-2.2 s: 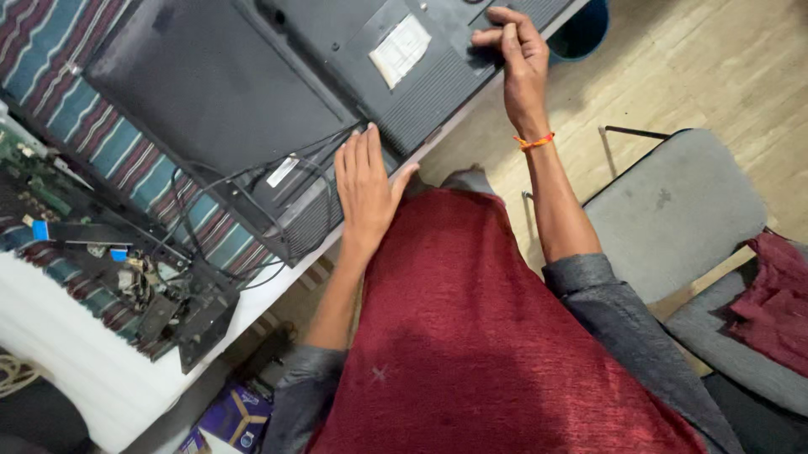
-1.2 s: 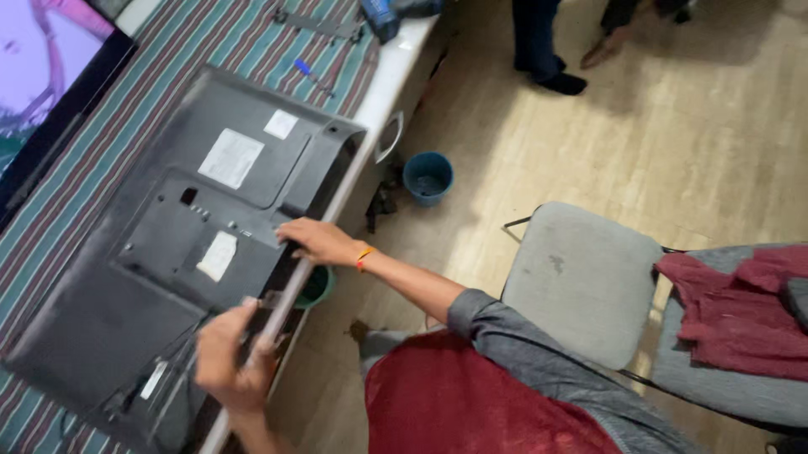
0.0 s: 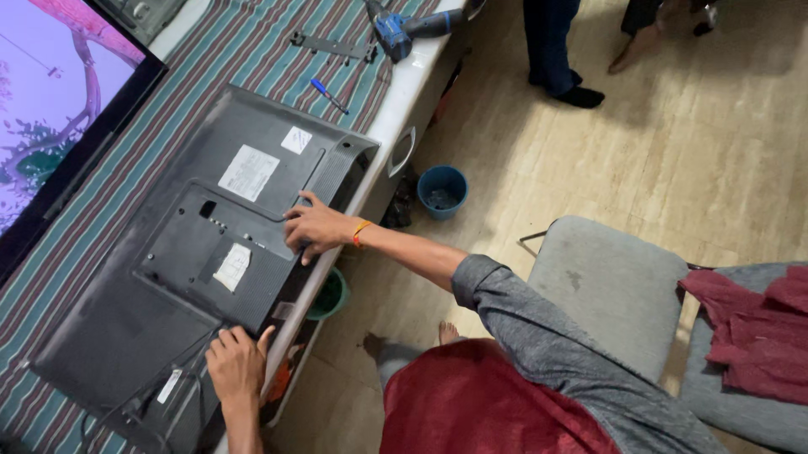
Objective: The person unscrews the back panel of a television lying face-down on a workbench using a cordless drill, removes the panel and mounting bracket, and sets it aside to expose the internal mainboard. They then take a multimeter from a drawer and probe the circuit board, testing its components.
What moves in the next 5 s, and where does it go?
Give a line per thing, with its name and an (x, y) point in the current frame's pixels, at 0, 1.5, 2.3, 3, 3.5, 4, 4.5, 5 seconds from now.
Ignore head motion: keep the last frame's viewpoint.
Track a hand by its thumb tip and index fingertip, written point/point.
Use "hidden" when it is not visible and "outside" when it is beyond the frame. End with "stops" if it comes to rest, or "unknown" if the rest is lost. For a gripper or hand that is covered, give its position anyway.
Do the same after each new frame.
left hand: (270, 328)/(238, 343) (272, 325)/(231, 332) (272, 321)/(233, 337) (270, 321)/(235, 340) (273, 318)/(235, 338) (278, 315)/(236, 326) (278, 308)/(242, 318) (183, 331)/(191, 332)
right hand: (307, 268)/(299, 254) (301, 256)/(285, 225) (303, 265)/(303, 246) (297, 262)/(301, 242) (297, 263)/(294, 240) (305, 258)/(302, 236) (302, 254)/(301, 240) (310, 254)/(311, 244)

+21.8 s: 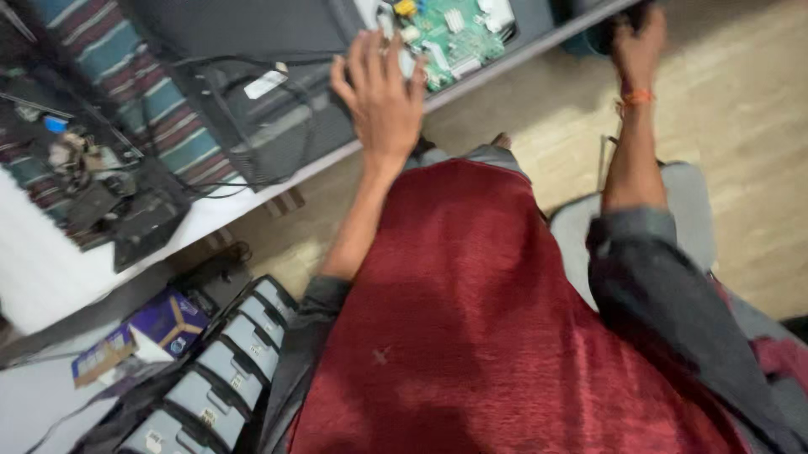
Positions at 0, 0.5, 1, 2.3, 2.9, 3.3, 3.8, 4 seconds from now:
wooden tool drawer with white front: hidden hidden (681, 32) (753, 102) (747, 80) (757, 88) (765, 86) (753, 72)
white and blue meter with test leads: hidden hidden hidden hidden hidden (741, 75) outside outside
left hand: (422, 61)/(397, 34) (393, 95)/(349, 75) (591, 150)/(576, 130) (643, 257)/(646, 225) (640, 250)/(642, 231) (637, 253)/(679, 215) (642, 236)/(683, 197) (635, 195)/(680, 159)

